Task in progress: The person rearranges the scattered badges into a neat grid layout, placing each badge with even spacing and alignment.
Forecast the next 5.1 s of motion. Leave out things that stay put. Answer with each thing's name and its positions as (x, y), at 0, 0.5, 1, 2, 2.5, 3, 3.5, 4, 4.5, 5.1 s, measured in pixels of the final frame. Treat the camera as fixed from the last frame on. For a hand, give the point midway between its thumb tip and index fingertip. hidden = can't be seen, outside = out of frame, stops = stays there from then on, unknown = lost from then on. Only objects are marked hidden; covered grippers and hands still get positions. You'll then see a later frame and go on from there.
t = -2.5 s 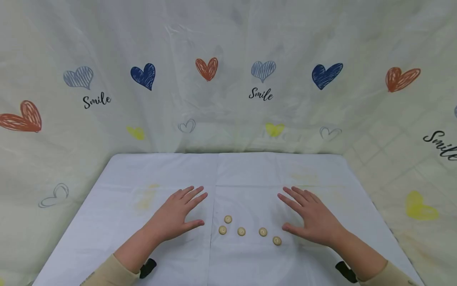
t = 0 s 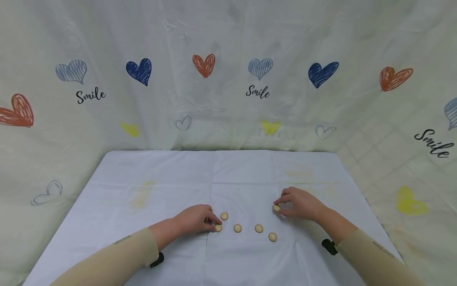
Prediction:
round gold badge: (276, 207) (269, 190) stops
round gold badge: (273, 237) (273, 237) (273, 237) (273, 237) (273, 237) (272, 236) (273, 231) (273, 219) (259, 199) (253, 188)
right hand: (283, 210) (276, 192) (272, 190) (276, 210) (277, 233) (279, 239) (280, 234) (281, 222) (265, 202) (259, 190)

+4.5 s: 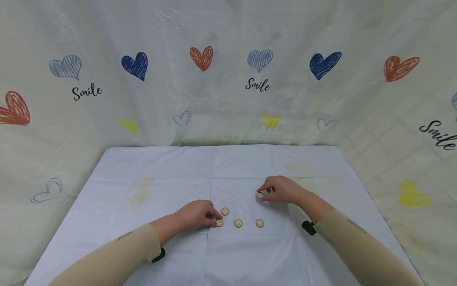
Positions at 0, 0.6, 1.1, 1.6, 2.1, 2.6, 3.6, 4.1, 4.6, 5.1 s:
round gold badge: (259, 195) (253, 184) stops
round gold badge: (260, 223) (260, 223) (260, 223) (260, 223) (260, 223) (259, 223) (256, 216) (240, 193) (234, 184) (234, 184)
right hand: (266, 198) (259, 186) (261, 186) (263, 196) (266, 219) (267, 227) (262, 219) (246, 194) (239, 187) (239, 185)

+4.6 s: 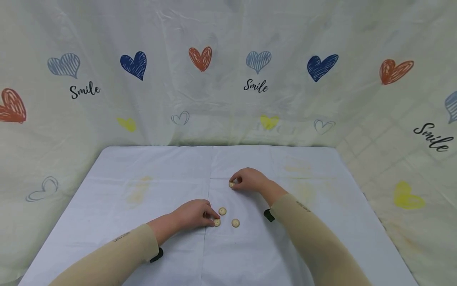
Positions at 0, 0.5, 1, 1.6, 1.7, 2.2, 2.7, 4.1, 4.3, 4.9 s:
round gold badge: (236, 222) (236, 222) (236, 222) (236, 222) (236, 222) (236, 223) (235, 224) (271, 198) (269, 196) (268, 194)
right hand: (237, 187) (237, 185) (246, 188) (245, 220) (244, 223) (242, 226) (242, 227) (279, 201) (277, 200) (275, 196)

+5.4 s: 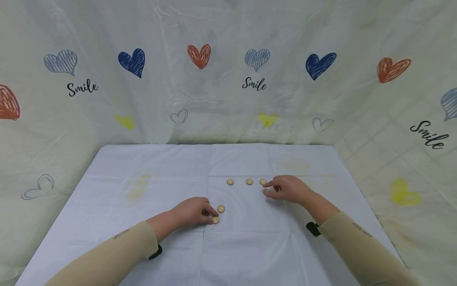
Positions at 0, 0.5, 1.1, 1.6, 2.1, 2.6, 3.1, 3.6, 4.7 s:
round gold badge: (221, 209) (221, 209) (221, 209) (221, 209) (222, 204) (237, 194) (253, 189) (250, 193) (251, 193)
right hand: (271, 193) (247, 201) (227, 208) (227, 210) (229, 206) (244, 196) (259, 191) (256, 194) (268, 192)

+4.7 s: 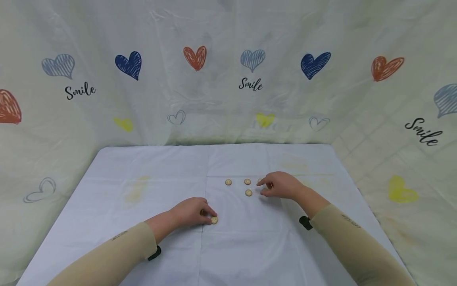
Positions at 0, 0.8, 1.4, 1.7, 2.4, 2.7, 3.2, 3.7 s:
round gold badge: (214, 220) (214, 220) (214, 220) (214, 205) (224, 189) stops
left hand: (220, 222) (220, 222) (219, 221) (220, 207) (230, 192) (231, 192) (232, 191) (223, 190)

